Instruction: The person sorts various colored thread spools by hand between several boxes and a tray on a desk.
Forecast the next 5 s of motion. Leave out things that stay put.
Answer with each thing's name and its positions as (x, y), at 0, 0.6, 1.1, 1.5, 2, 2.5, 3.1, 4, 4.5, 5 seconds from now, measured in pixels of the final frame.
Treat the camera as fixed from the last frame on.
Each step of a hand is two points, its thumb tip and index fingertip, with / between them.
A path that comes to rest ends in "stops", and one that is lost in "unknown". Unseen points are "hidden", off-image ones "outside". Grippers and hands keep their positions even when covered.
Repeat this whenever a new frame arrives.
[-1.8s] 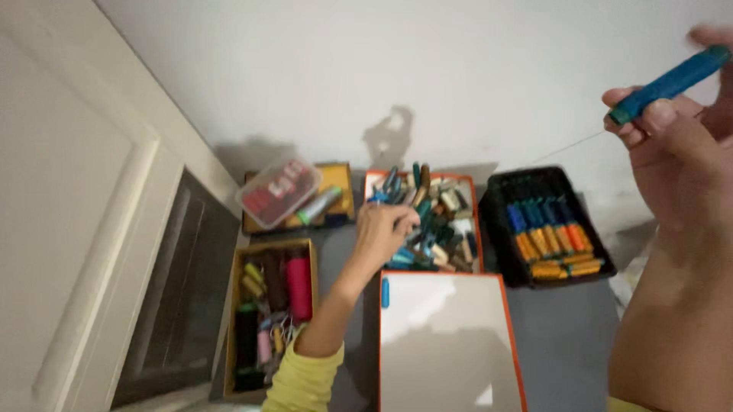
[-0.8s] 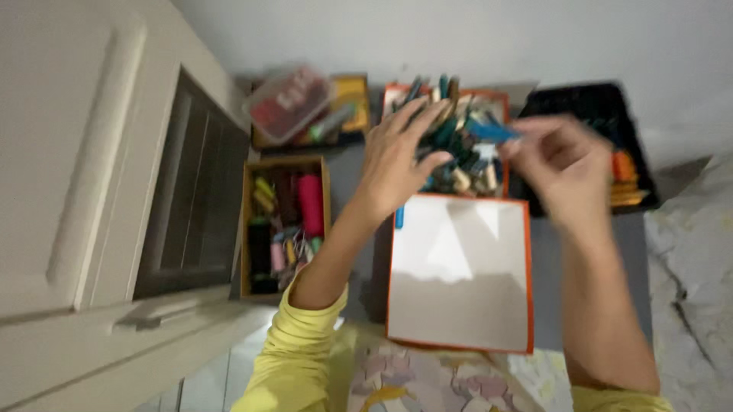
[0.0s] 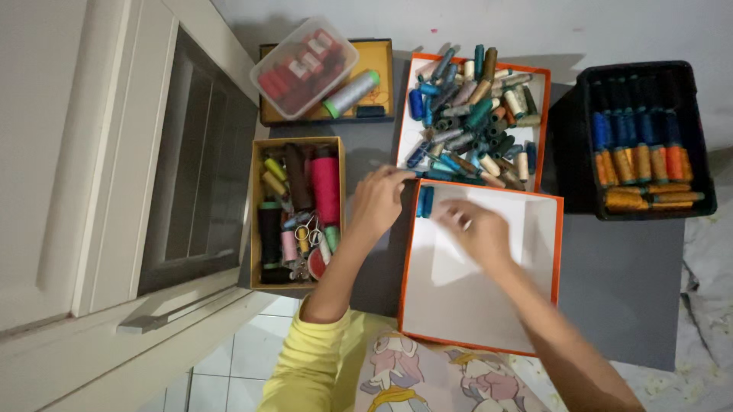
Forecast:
blue thread spool: (450, 164) (484, 130) (610, 41) (598, 54) (658, 17) outside outside (591, 58) (503, 112) (485, 154)
left hand: (399, 187)/(412, 173) (454, 148)/(455, 107) (452, 88)/(450, 52) (515, 50)/(512, 53) (444, 34)/outside (516, 97)/(519, 115) (580, 83)/(590, 7) (557, 57)/(549, 14) (470, 131)/(469, 150) (462, 198)/(458, 213)
right hand: (438, 220)/(446, 207) (494, 142)/(494, 123) (632, 53)/(632, 27) (626, 60)/(622, 37) (679, 31)/(675, 10) outside outside (610, 85)/(607, 68) (524, 126)/(516, 125) (511, 171)/(505, 163)

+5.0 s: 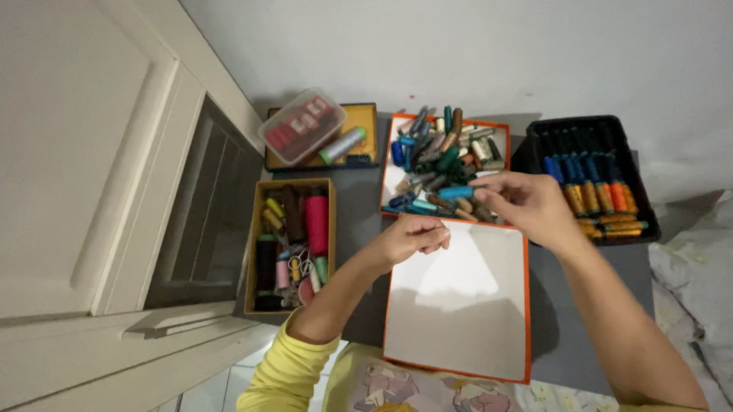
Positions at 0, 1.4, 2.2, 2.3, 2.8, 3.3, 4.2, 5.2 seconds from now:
blue thread spool: (457, 192) (642, 71) (517, 172) (507, 235) (491, 199) (500, 180) (493, 267) (468, 295)
left hand: (443, 233)/(442, 247) (461, 177)/(433, 123) (482, 203)/(471, 227) (479, 198)/(471, 222) (473, 210)/(463, 235) (468, 218)/(460, 241) (459, 238)/(448, 267) (454, 230)/(442, 258)
right hand: (482, 207)/(478, 201) (689, 83)/(679, 92) (535, 203)/(531, 191) (528, 210)/(522, 197) (517, 206)/(512, 191) (513, 220)/(512, 208) (510, 278)/(500, 266) (500, 282)/(496, 270)

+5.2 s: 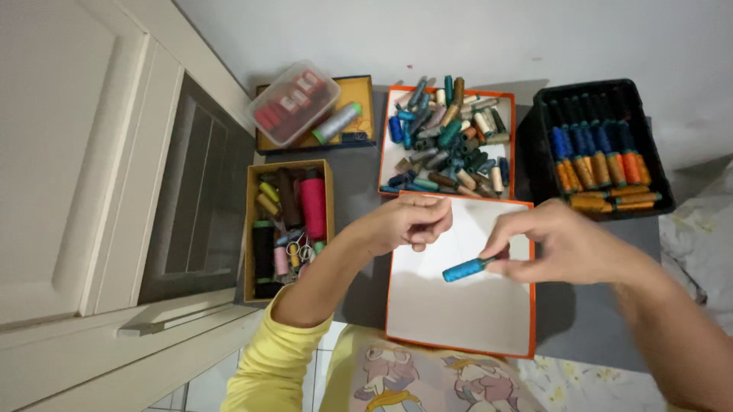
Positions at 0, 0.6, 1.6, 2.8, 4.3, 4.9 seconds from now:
blue thread spool: (465, 270) (466, 265) (453, 227) (419, 203) stops
blue thread spool: (405, 116) (405, 116) (405, 116) (405, 116) (435, 207) (424, 200)
left hand: (449, 202)/(437, 232) (454, 217)/(437, 247) (422, 213)/(433, 186) (400, 199)/(403, 176) (388, 197)/(392, 176) (384, 195)/(386, 173)
right hand: (499, 254)/(494, 242) (501, 260)/(492, 248) (475, 241)/(471, 231) (436, 114)/(428, 108) (437, 228)/(441, 221) (436, 198)/(439, 189)

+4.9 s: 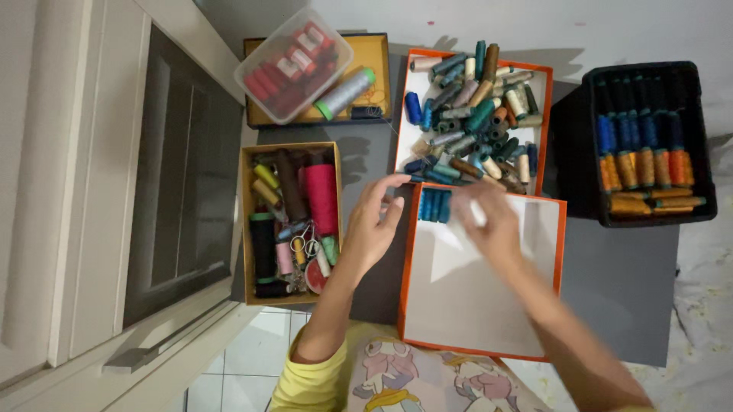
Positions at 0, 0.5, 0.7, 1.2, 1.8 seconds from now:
blue thread spool: (427, 116) (427, 116) (433, 115) (449, 114) (472, 113)
left hand: (400, 201)/(404, 176) (391, 187)/(395, 162) (393, 187)/(397, 162) (388, 163)/(389, 138) (443, 126)/(444, 118)
right hand: (455, 203)/(460, 194) (429, 117)/(440, 87) (433, 134)/(433, 105) (417, 121)/(430, 107) (497, 122)/(498, 103)

